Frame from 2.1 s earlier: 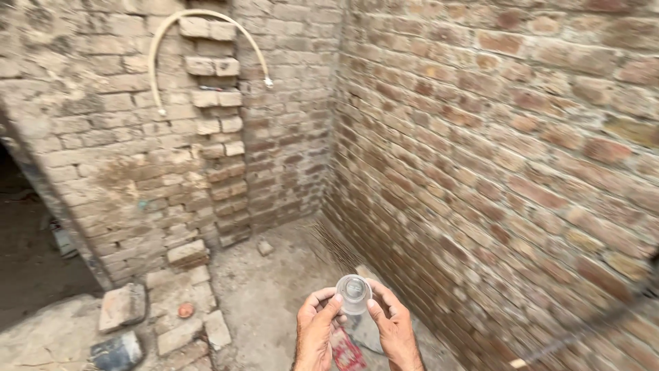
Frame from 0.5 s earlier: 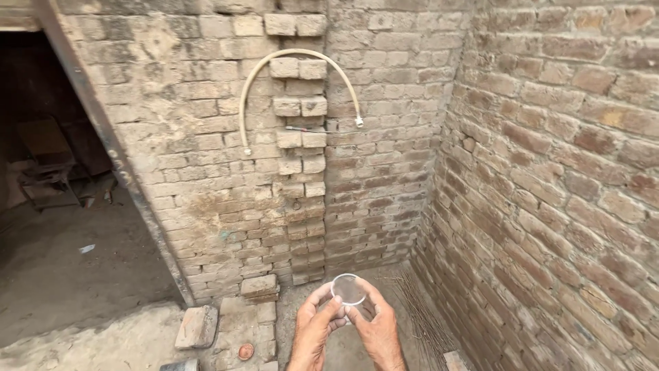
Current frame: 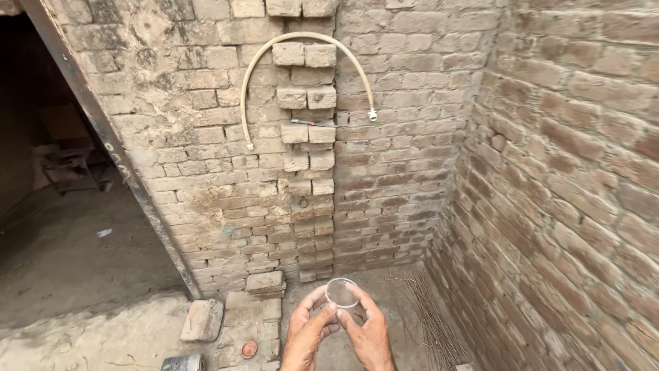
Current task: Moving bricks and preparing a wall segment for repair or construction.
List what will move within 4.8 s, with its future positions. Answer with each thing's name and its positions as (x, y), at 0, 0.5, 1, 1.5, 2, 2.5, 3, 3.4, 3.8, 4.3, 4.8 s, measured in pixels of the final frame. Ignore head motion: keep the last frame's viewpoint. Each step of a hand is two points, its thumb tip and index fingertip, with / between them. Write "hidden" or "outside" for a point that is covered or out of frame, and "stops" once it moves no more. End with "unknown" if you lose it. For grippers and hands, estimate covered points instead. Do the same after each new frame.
clear plastic cup: (342, 296) (315, 240) (303, 209) (305, 162) (316, 134) (320, 139) (325, 134) (319, 133) (316, 137) (317, 141) (318, 143)
left hand: (330, 303)/(329, 288) (305, 247)/(305, 239) (295, 214)/(296, 205) (299, 173)/(294, 164) (310, 147)/(308, 135) (311, 148)/(311, 141) (316, 146)/(317, 135) (318, 150)/(306, 132) (314, 152)/(304, 135) (298, 145)/(293, 134) (295, 144)/(292, 132)
right hand: (338, 311)/(346, 285) (310, 249)/(317, 231) (301, 217)/(311, 201) (302, 166)/(311, 153) (311, 139)/(318, 129) (316, 146)/(323, 140) (319, 135)/(337, 125) (315, 128)/(329, 120) (314, 144)/(328, 124) (309, 149)/(330, 131) (313, 154)/(325, 138)

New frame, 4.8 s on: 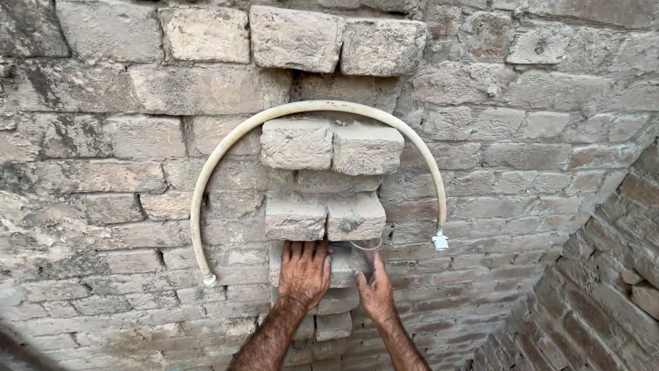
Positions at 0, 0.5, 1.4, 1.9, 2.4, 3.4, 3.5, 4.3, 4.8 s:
clear plastic cup: (364, 253) (374, 255) (375, 266) (372, 265) (372, 262) (362, 253) (360, 253) (363, 245) (366, 242)
left hand: (329, 262)/(324, 238) (336, 267)/(331, 245) (340, 273)/(335, 250) (338, 272)/(332, 249) (337, 268)/(331, 246) (333, 267)/(322, 238) (333, 267)/(322, 237) (340, 272)/(326, 239) (341, 269)/(326, 237)
right hand: (356, 273)/(375, 245) (374, 267)/(397, 241) (360, 276)/(381, 247) (364, 281)/(385, 250) (362, 278)/(377, 249) (354, 268)/(369, 241) (354, 269)/(368, 242) (361, 262)/(372, 239) (363, 257)/(377, 235)

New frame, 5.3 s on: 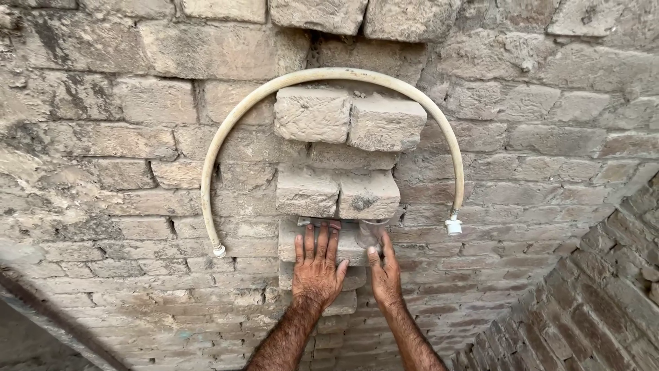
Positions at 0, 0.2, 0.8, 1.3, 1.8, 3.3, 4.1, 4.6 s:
clear plastic cup: (372, 233) (372, 231) (366, 228) (373, 223) (374, 220) (373, 223) (373, 220) (372, 217)
right hand: (368, 246)/(383, 229) (365, 240)/(386, 225) (348, 237)/(369, 217) (348, 233)/(362, 219) (355, 240)/(363, 219) (361, 232)/(364, 219) stops

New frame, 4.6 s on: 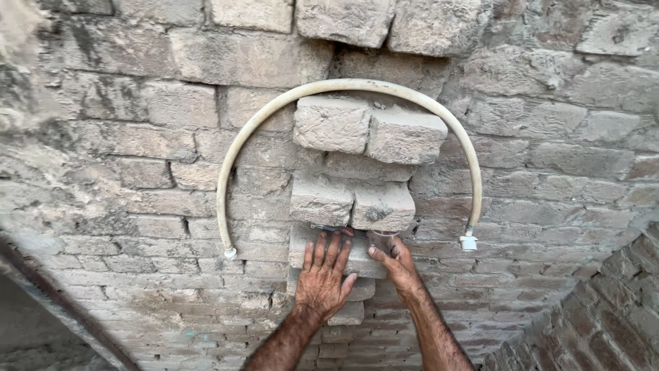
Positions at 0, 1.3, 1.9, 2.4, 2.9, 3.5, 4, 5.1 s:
clear plastic cup: (383, 242) (360, 257) stops
left hand: (355, 275)/(344, 239) (336, 255)/(318, 215) (308, 291)/(288, 247) outside/(181, 369) outside outside outside outside
right hand: (369, 249)/(373, 234) (387, 261)/(413, 239) (449, 359)/(487, 332) outside outside outside outside outside

